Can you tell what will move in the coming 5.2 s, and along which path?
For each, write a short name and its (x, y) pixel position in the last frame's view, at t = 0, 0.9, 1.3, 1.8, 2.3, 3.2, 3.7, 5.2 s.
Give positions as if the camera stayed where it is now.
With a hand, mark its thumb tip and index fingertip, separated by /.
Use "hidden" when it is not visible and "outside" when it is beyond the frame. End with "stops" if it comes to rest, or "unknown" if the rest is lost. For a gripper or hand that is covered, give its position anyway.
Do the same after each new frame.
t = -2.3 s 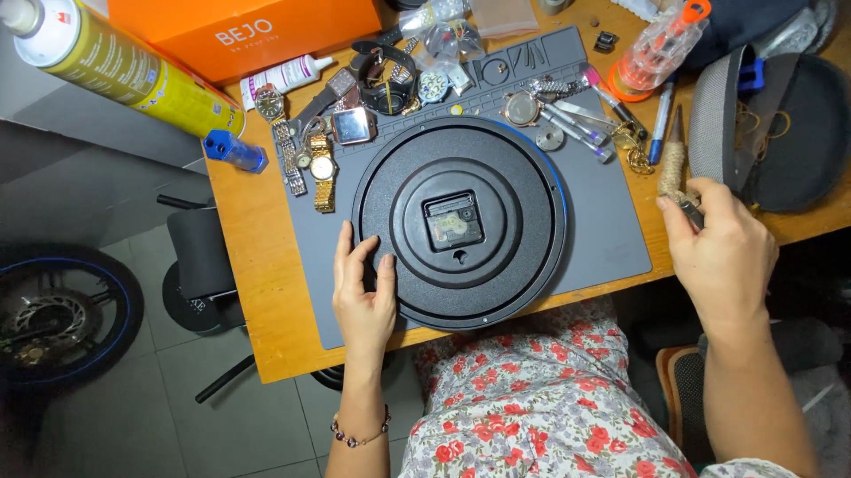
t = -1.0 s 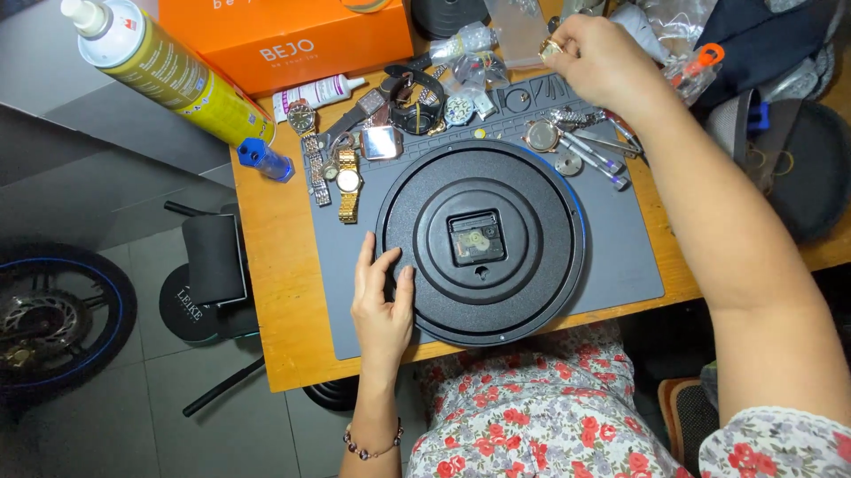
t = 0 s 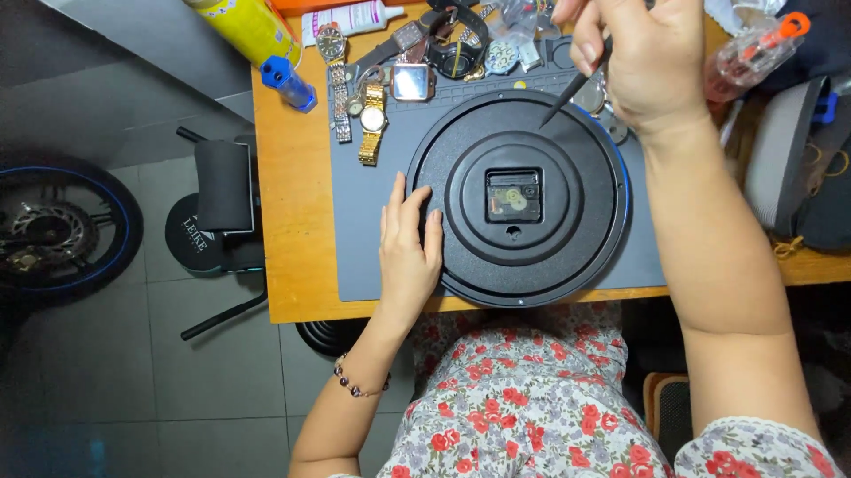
slim dark gray screwdriver: (578, 82) (525, 23) (524, 39) (433, 195) outside (524, 11) (520, 18) (523, 20)
left hand: (434, 215)/(428, 189) (455, 23)/outside (415, 34)/(427, 15) outside (486, 15)/outside (512, 64)/(519, 46) (510, 64)/(515, 62) (516, 68)/(509, 63)
right hand: outside/(581, 37) outside outside/(555, 21) (433, 176)/(437, 162) outside/(554, 4) (491, 14)/(518, 18) (492, 26)/(516, 25) (500, 38)/(518, 29)

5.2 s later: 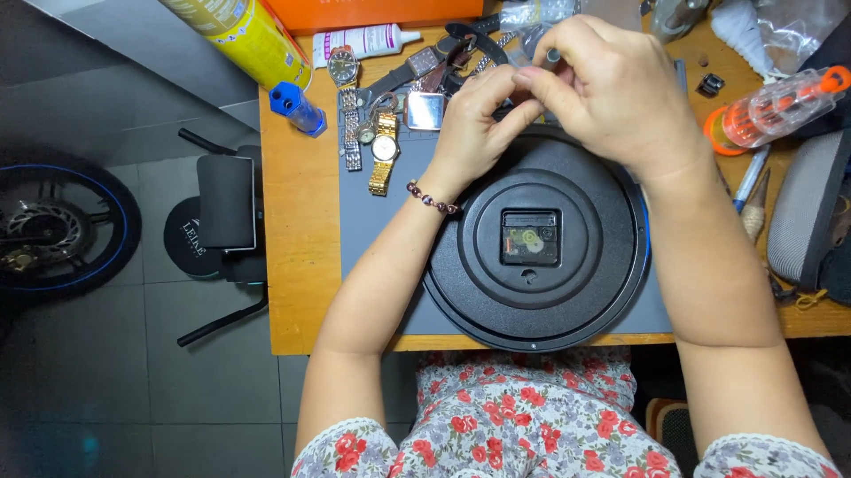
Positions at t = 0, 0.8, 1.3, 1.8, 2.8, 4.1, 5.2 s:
left hand: (541, 105)/(533, 99) (537, 102)/(541, 89) (542, 105)/(547, 84) (540, 104)/(550, 81) (536, 101)/(546, 79) (539, 102)/(538, 87) (534, 100)/(544, 72)
right hand: (525, 75)/(546, 67) (519, 64)/(551, 56) (542, 46)/(544, 48) (539, 50)/(559, 59) (538, 55)/(549, 42) (536, 57)/(552, 41) (542, 56)/(536, 45)

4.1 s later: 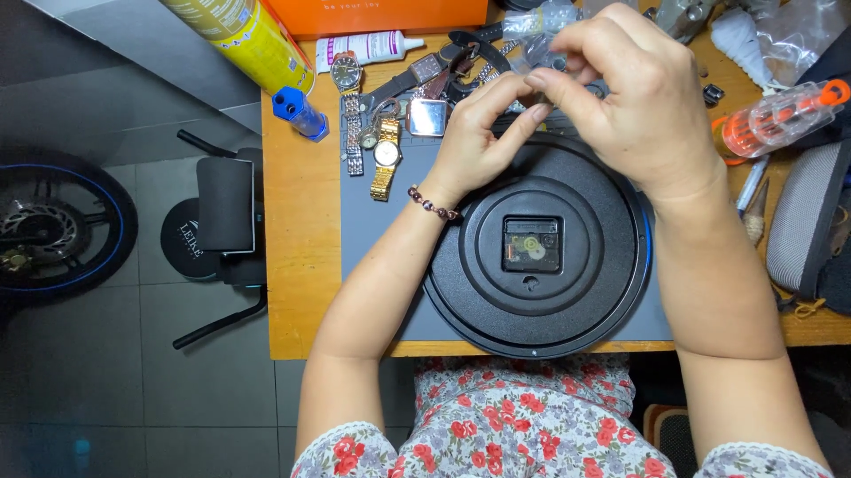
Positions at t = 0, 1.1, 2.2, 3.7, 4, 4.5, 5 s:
slim dark gray screwdriver: (558, 65) hidden (553, 93) stops

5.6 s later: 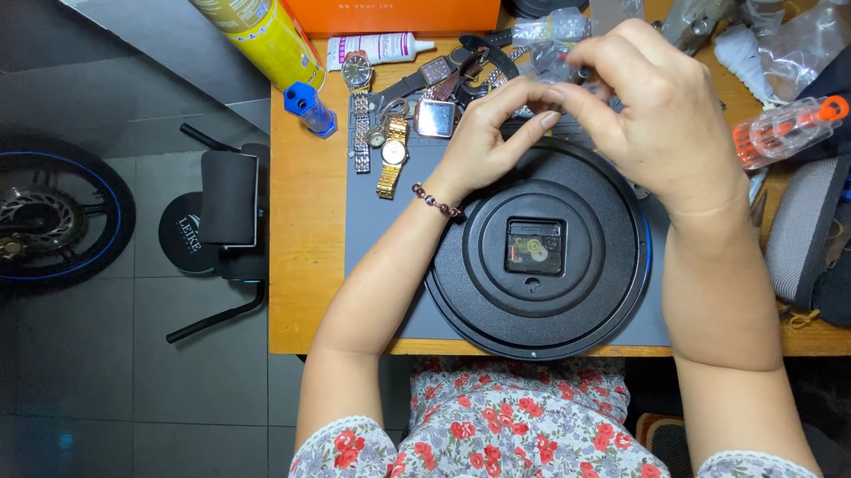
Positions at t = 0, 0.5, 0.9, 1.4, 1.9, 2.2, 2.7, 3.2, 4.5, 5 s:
slim dark gray screwdriver: (582, 76) (574, 81) (575, 84) (573, 86) (580, 80) (584, 82) (656, 50) (643, 54) (843, 70) (843, 132)
left hand: (551, 118)/(559, 104) (553, 121)/(558, 102) (554, 123)/(558, 105) (553, 121)/(560, 102) (553, 125)/(558, 112) (547, 119)/(558, 103) (532, 102)/(549, 84) (540, 114)/(549, 99) (600, 98)/(591, 105) (596, 104)/(591, 110)
right hand: (559, 84)/(573, 59) (567, 85)/(575, 69) (562, 85)/(566, 74) (565, 81)/(568, 72) (563, 91)/(567, 82) (576, 85)/(576, 78) (704, 11)/(710, 4) (687, 16)/(692, 11) outside unknown

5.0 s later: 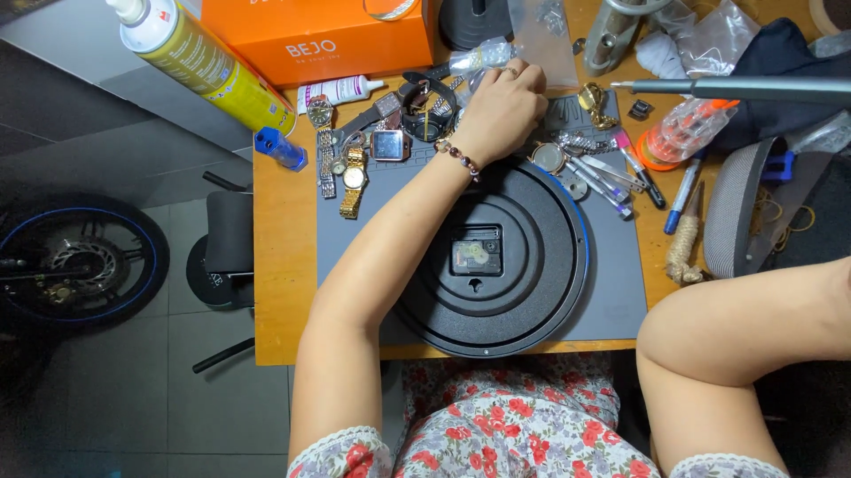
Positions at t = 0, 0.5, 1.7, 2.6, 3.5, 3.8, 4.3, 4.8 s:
round black wall clock: (484, 254) (484, 254) (465, 257) (467, 244) stops
slim dark gray screwdriver: (704, 113) (694, 178) (557, 295) (438, 85) (433, 95) (431, 94) (418, 96) (423, 101)
left hand: (535, 113)/(532, 119) (518, 98)/(511, 95) (391, 292)/(385, 261) (424, 126)/(436, 104) (433, 132)/(441, 112) (432, 132)/(441, 110) (433, 137)/(433, 132) (433, 138)/(444, 120)

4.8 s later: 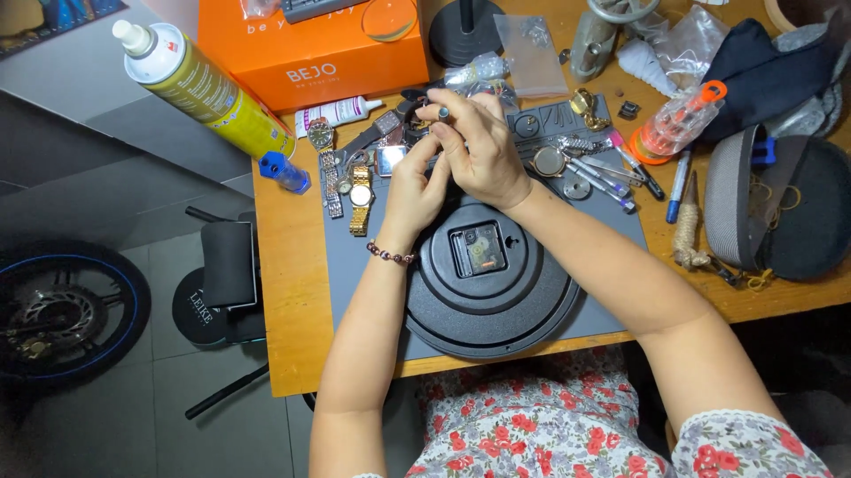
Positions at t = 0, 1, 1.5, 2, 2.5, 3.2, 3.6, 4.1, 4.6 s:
left hand: (448, 152)/(456, 134) (448, 143)/(452, 132) (445, 145)/(448, 124) (445, 149)/(446, 138) (448, 153)/(452, 126) (446, 151)/(450, 129) (441, 149)/(443, 138) (446, 150)/(446, 150) (449, 155)/(454, 130)

